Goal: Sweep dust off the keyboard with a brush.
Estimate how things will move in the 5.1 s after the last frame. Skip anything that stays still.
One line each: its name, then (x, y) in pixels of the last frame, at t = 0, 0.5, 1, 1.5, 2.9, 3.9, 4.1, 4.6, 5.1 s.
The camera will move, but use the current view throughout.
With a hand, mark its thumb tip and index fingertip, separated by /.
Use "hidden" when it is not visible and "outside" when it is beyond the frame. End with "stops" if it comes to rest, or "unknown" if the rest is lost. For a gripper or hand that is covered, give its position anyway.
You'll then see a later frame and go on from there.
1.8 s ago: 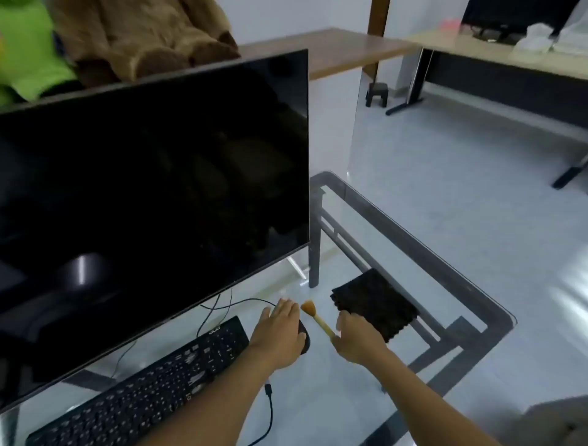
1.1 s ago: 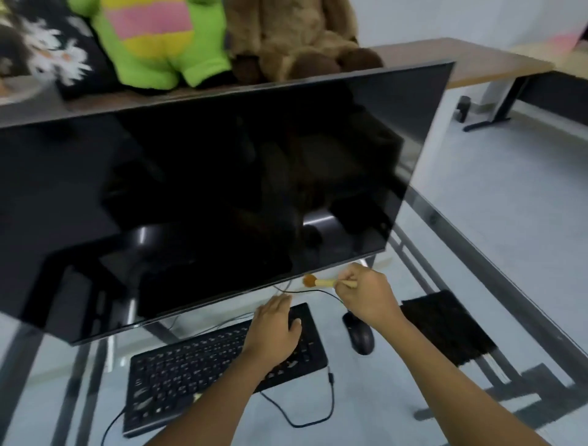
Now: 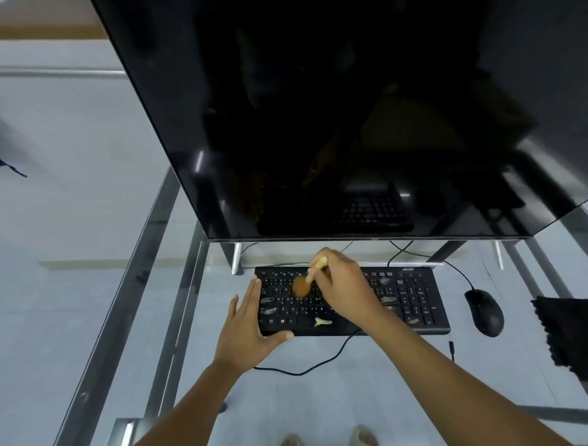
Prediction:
small brush with yellow handle and brown bristles: (311, 275) (310, 270) (279, 261) (298, 278) (295, 273) (300, 294) (303, 274) (293, 250) (299, 260)
right hand: (315, 268)/(314, 268) (309, 260)/(312, 263) (279, 256)/(282, 255) (306, 271)/(304, 270) (295, 261)/(296, 266) (301, 274)/(299, 279) (314, 259)/(309, 261) (299, 240)/(296, 241) (304, 247)/(303, 250)

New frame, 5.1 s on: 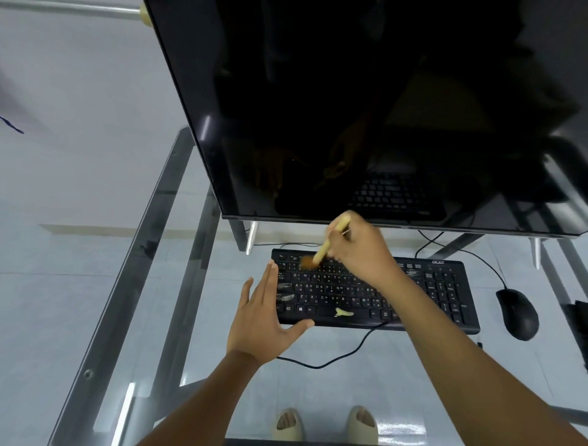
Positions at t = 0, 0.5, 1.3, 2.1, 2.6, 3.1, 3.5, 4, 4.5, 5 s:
small brush with yellow handle and brown bristles: (325, 246) (348, 248) (392, 267) (418, 274) (429, 260) (440, 296) (467, 311) (482, 291) (488, 273) (492, 299)
left hand: (314, 317)/(274, 261) (310, 318)/(273, 261) (378, 323)/(345, 264) (378, 329)/(345, 267) (401, 320)/(369, 258) (384, 290)/(370, 252) (417, 313)/(396, 254) (437, 325)/(401, 251) (436, 329)/(399, 252) (436, 330)/(399, 253)
right hand: (332, 232)/(331, 235) (351, 235)/(355, 241) (400, 253)/(401, 256) (426, 261)/(426, 265) (433, 253)/(433, 256) (443, 291)/(443, 293) (474, 295)/(477, 301) (486, 273)/(487, 279) (494, 255)/(497, 262) (497, 273)/(500, 283)

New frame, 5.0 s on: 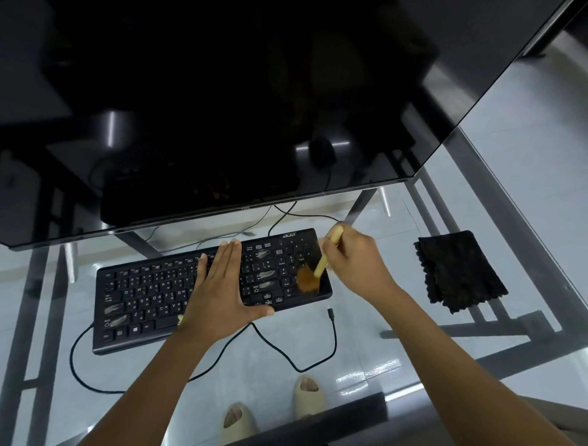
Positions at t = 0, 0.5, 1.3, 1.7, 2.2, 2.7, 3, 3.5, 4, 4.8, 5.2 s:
small brush with yellow handle and brown bristles: (322, 262) (317, 264) (304, 250) (311, 212) (235, 262) (232, 275) (234, 281) (247, 286) (316, 264) (326, 268) (336, 246)
left hand: (278, 308)/(238, 238) (273, 309)/(237, 238) (273, 306)/(236, 237) (269, 304)/(234, 235) (240, 313)/(200, 252) (233, 317)/(196, 253) (238, 318)/(201, 254) (255, 314)/(221, 250) (281, 307)/(245, 244) stops
right hand: (322, 236)/(329, 244) (318, 236)/(325, 243) (313, 224)/(312, 230) (314, 206)/(308, 211) (241, 241)/(241, 245) (236, 249)/(235, 254) (239, 262)/(236, 267) (251, 263)/(251, 268) (324, 244)/(326, 251) (332, 247)/(329, 253) (339, 247)/(332, 245)

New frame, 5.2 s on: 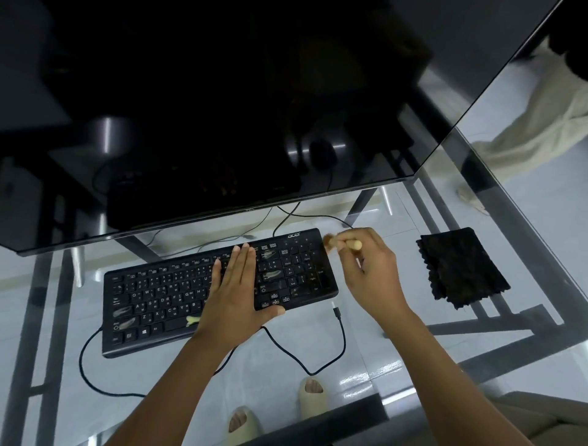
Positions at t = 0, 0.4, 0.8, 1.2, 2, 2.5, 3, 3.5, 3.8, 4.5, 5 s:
small brush with yellow handle and brown bristles: (341, 244) (317, 246) (243, 253) (212, 266) (151, 263) (114, 246) (167, 249) (104, 337) (147, 305) (122, 251) (145, 253)
left hand: (287, 304)/(250, 244) (257, 296)/(214, 244) (159, 322)/(103, 287) (153, 343)/(97, 302) (147, 341)/(86, 306) (144, 340)/(84, 304) (143, 341)/(76, 304) stops
right hand: (344, 244)/(337, 243) (322, 240)/(317, 242) (249, 249)/(244, 250) (218, 253)/(215, 256) (154, 250)/(152, 255) (111, 247)/(105, 250) (176, 239)/(168, 244) (113, 318)/(105, 327) (157, 278)/(154, 284) (132, 237)/(128, 240) (155, 240)/(148, 244)

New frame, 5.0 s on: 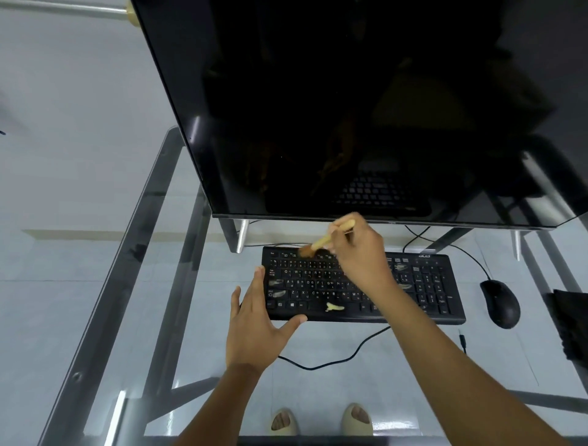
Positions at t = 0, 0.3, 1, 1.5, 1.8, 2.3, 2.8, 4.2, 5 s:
small brush with yellow handle and brown bristles: (325, 239) (331, 262) (354, 236) (357, 254) (382, 247) (390, 263) (396, 286) (478, 296) (470, 293)
left hand: (306, 312)/(256, 265) (306, 311)/(258, 265) (307, 313)/(260, 264) (303, 309)/(264, 267) (349, 317)/(315, 259) (360, 320)/(325, 259) (363, 322)/(328, 260) (424, 311)/(389, 248) (423, 311)/(388, 248)
right hand: (336, 230)/(331, 232) (344, 245)/(341, 249) (356, 233)/(354, 235) (366, 241)/(368, 246) (387, 242)/(384, 243) (398, 256)/(396, 257) (402, 268)/(402, 273) (485, 277)/(485, 283) (477, 273)/(475, 277)

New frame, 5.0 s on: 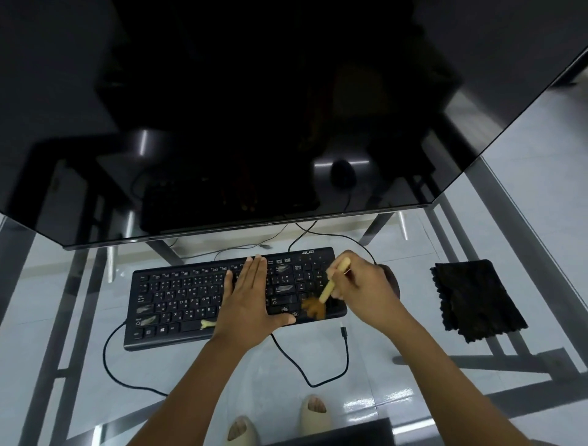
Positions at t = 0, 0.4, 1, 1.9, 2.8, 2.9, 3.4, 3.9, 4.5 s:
small brush with yellow handle and brown bristles: (328, 289) (345, 251) (302, 301) (219, 253) (166, 295) (186, 256) (136, 275) (135, 270) (169, 285)
left hand: (298, 311)/(261, 252) (285, 312)/(247, 254) (191, 325)/(142, 288) (173, 344)/(118, 302) (169, 342)/(107, 303) (168, 340)/(109, 302) (166, 337)/(116, 302) (169, 337)/(117, 302) (173, 339)/(117, 300)
right hand: (334, 267)/(333, 272) (350, 245)/(347, 246) (303, 281)/(306, 289) (225, 247)/(221, 251) (169, 273)/(171, 278) (190, 239)/(190, 247) (137, 259)/(140, 263) (138, 256)/(140, 259) (173, 267)/(173, 272)

